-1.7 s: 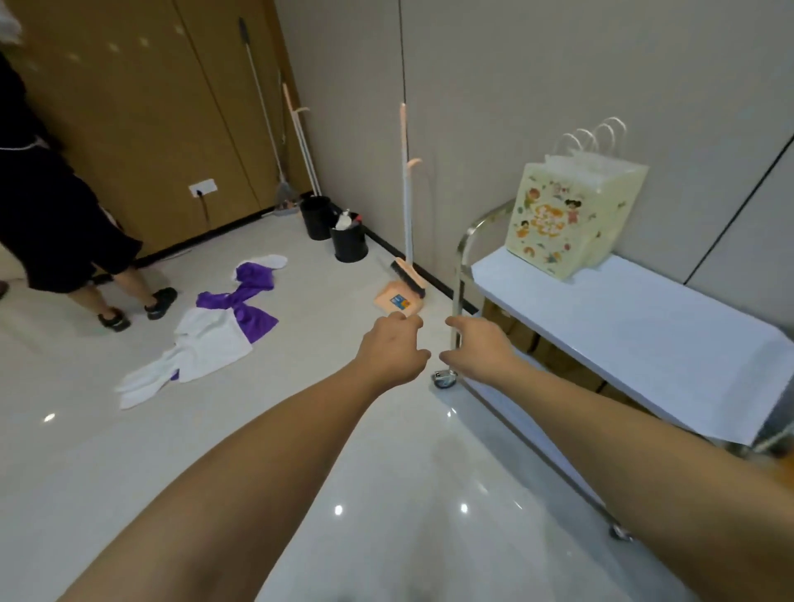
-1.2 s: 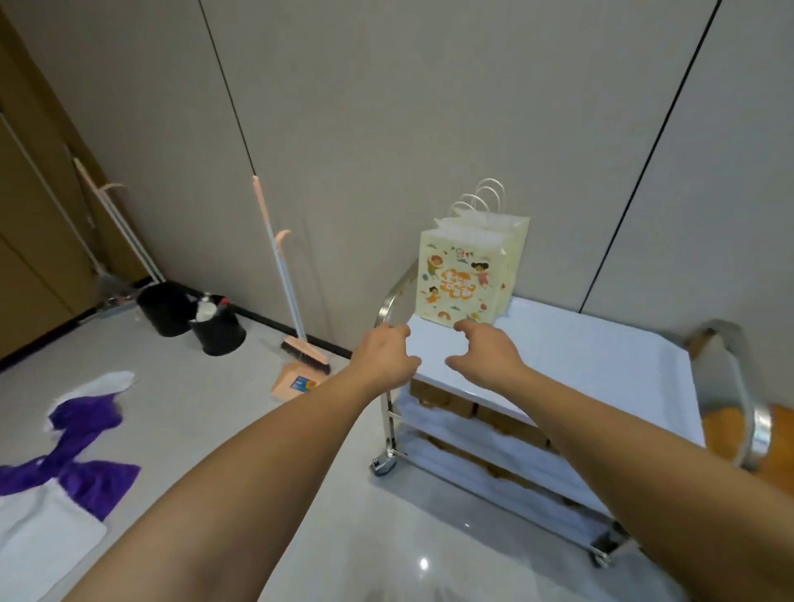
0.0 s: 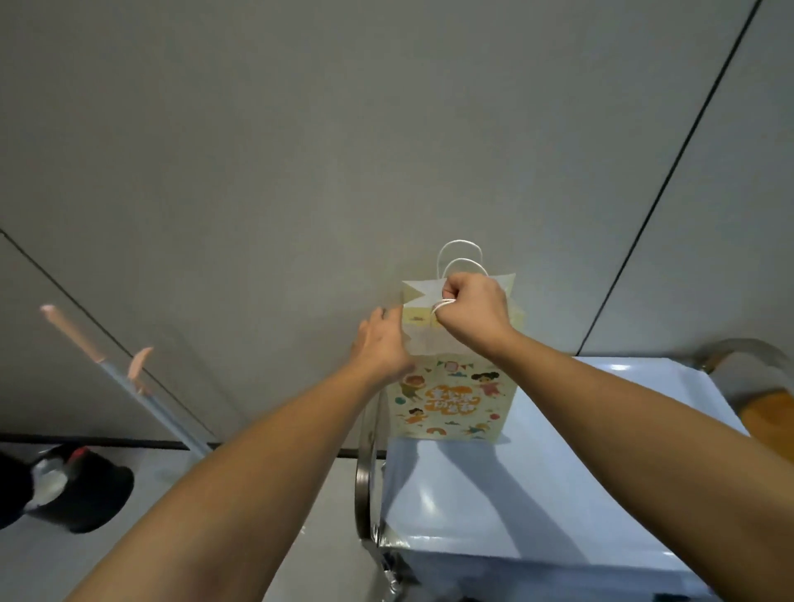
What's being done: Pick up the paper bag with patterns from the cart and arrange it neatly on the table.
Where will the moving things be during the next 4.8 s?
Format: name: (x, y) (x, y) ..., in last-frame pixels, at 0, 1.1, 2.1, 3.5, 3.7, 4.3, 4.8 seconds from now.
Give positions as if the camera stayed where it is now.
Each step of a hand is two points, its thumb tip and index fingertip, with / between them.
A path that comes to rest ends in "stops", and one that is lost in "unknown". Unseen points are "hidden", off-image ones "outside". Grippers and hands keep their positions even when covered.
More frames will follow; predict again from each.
yellow patterned paper bag: (450, 385) outside hidden hidden hidden hidden hidden

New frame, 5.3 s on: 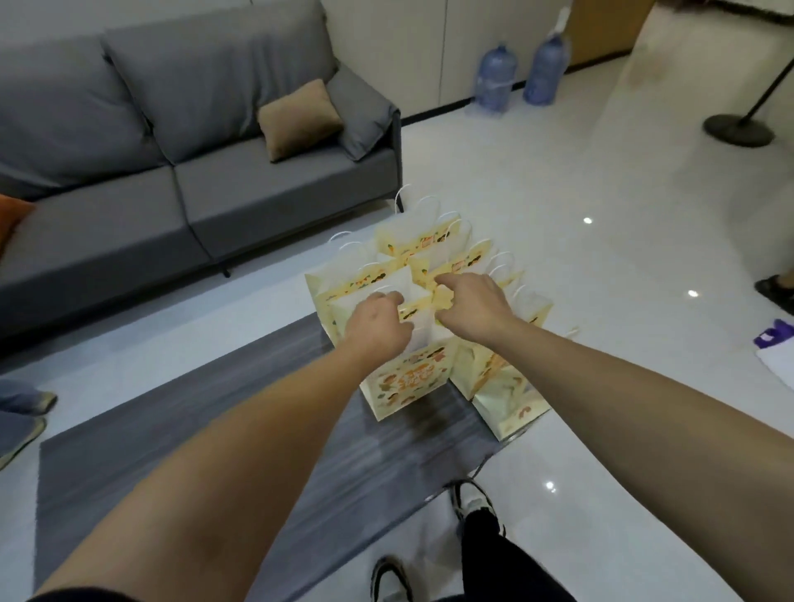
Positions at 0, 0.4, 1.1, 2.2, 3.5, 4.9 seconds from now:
left hand: (409, 320)/(397, 296) (604, 329)/(602, 286) outside unknown
right hand: (443, 311)/(437, 274) (634, 346)/(655, 294) unknown

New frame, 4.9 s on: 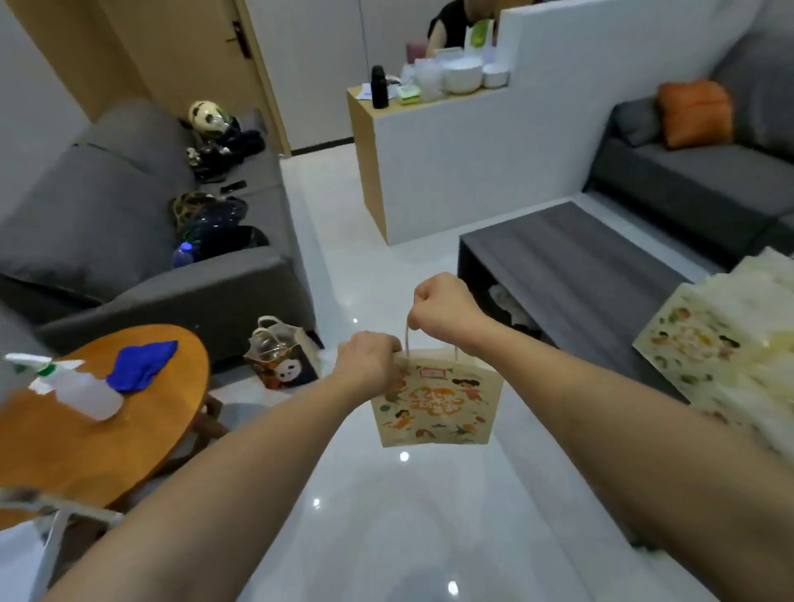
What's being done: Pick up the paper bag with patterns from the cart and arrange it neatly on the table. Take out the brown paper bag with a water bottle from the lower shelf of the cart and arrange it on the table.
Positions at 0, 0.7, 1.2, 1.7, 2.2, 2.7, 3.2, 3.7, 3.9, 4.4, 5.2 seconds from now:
yellow patterned paper bag: (437, 400) (565, 308) (647, 302) (692, 312) (689, 303) (664, 271) hidden hidden hidden hidden hidden
left hand: (404, 364)/(399, 363) (557, 293)/(555, 292) (630, 289)/(628, 291) (666, 313)/(668, 316) (665, 303)/(674, 296) (567, 239)/(569, 228) (383, 259)/(369, 253) (269, 436)/(241, 446) (206, 527)/(180, 543) outside outside
right hand: (422, 321)/(425, 318) (598, 273)/(603, 266) (679, 275)/(681, 269) (705, 299)/(709, 295) (688, 290)/(701, 287) (573, 237)/(596, 226) (403, 257)/(399, 242) (295, 414)/(269, 399) (245, 491)/(216, 474) (163, 575)/(137, 567) outside

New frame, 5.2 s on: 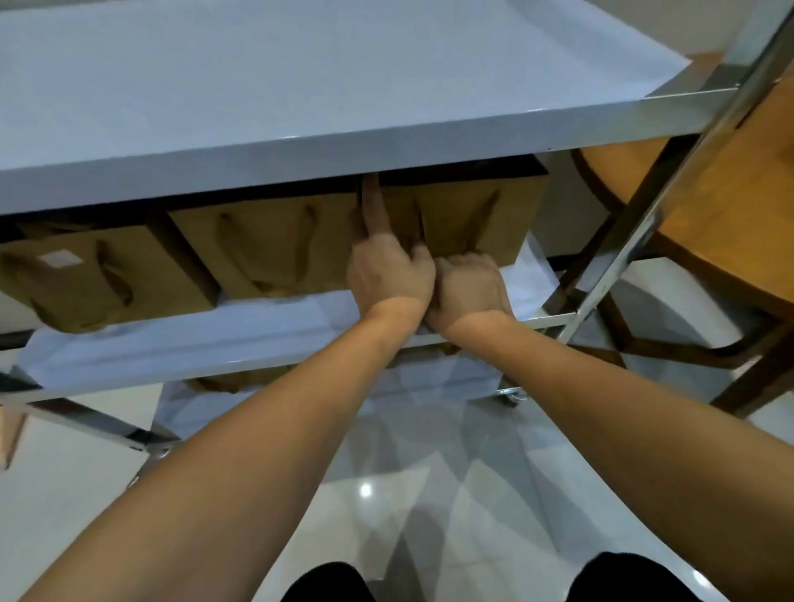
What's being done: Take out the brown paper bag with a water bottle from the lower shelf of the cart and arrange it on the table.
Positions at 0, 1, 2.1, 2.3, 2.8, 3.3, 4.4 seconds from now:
brown paper bag with water bottle: (465, 217) (468, 216) (486, 209) (465, 219) hidden hidden hidden
left hand: (411, 240)/(367, 175) (398, 263)/(378, 241) (398, 307)/(378, 280) (360, 303)/(343, 277) unknown
right hand: (418, 301)/(431, 276) (456, 284)/(445, 224) (504, 192)/(497, 169) (519, 149)/(503, 114) unknown

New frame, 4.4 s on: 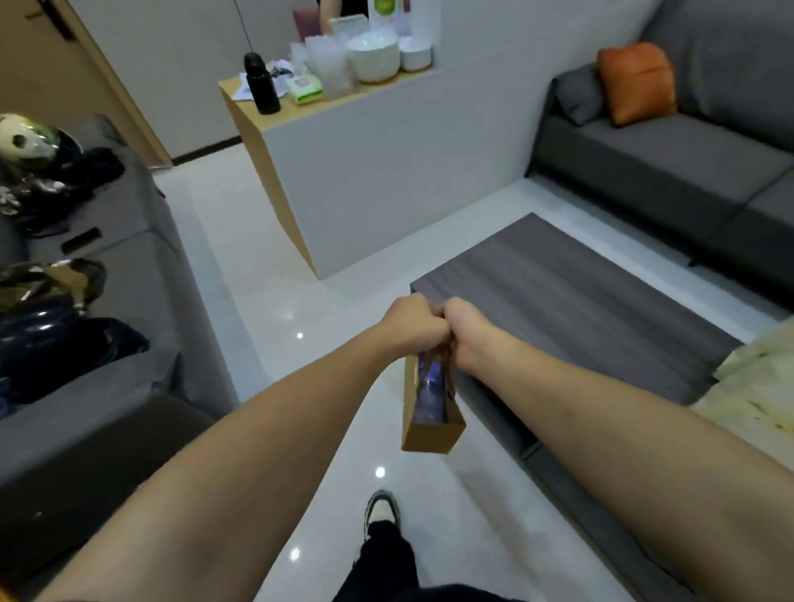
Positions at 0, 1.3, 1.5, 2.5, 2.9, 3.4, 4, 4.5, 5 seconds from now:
brown paper bag with water bottle: (431, 403) (580, 270) (587, 276) (674, 316) (693, 309) (703, 301) (703, 301) hidden hidden
left hand: (441, 338)/(443, 344) (569, 222)/(563, 227) (576, 228)/(574, 230) (674, 294)/(680, 293) (671, 269)/(676, 267) (713, 248)/(727, 250) outside unknown
right hand: (436, 326)/(421, 324) (588, 193)/(594, 203) (605, 204)/(611, 209) (716, 272)/(711, 269) (695, 279)/(717, 269) (717, 277)/(772, 276) outside outside unknown

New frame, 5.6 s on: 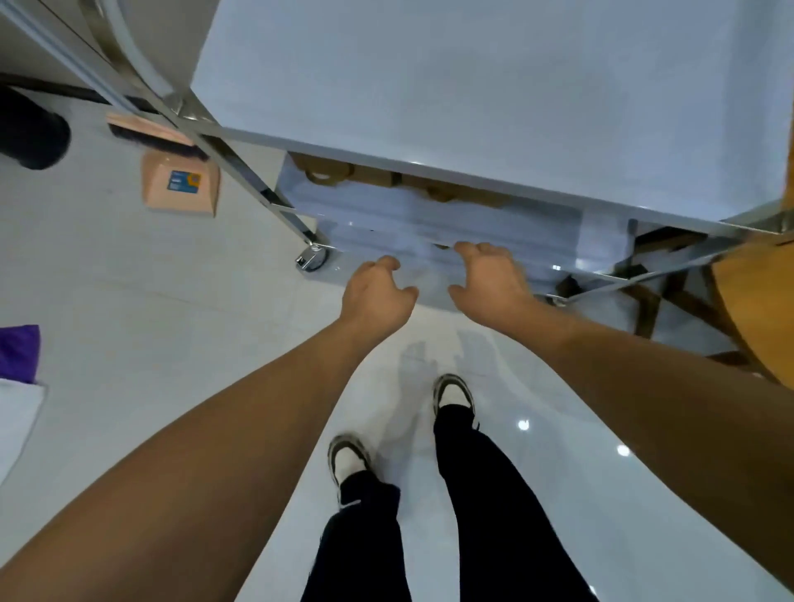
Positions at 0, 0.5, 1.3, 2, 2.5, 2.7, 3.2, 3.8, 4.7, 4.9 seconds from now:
brown paper bag with water bottle: (453, 192) (456, 180) (439, 214) (445, 234) (432, 263) (437, 336) (501, 504) hidden hidden hidden
left hand: (416, 288)/(395, 265) (402, 273)/(392, 256) (401, 220)/(392, 201) (402, 258)/(390, 242) (407, 259)/(398, 263) (398, 298)/(398, 294) (670, 445)/(665, 490) unknown
right hand: (456, 286)/(461, 248) (432, 235)/(440, 192) (423, 297)/(421, 296) (441, 275)/(439, 277) (476, 274)/(475, 263) (470, 299)/(467, 302) (730, 448)/(658, 435) unknown

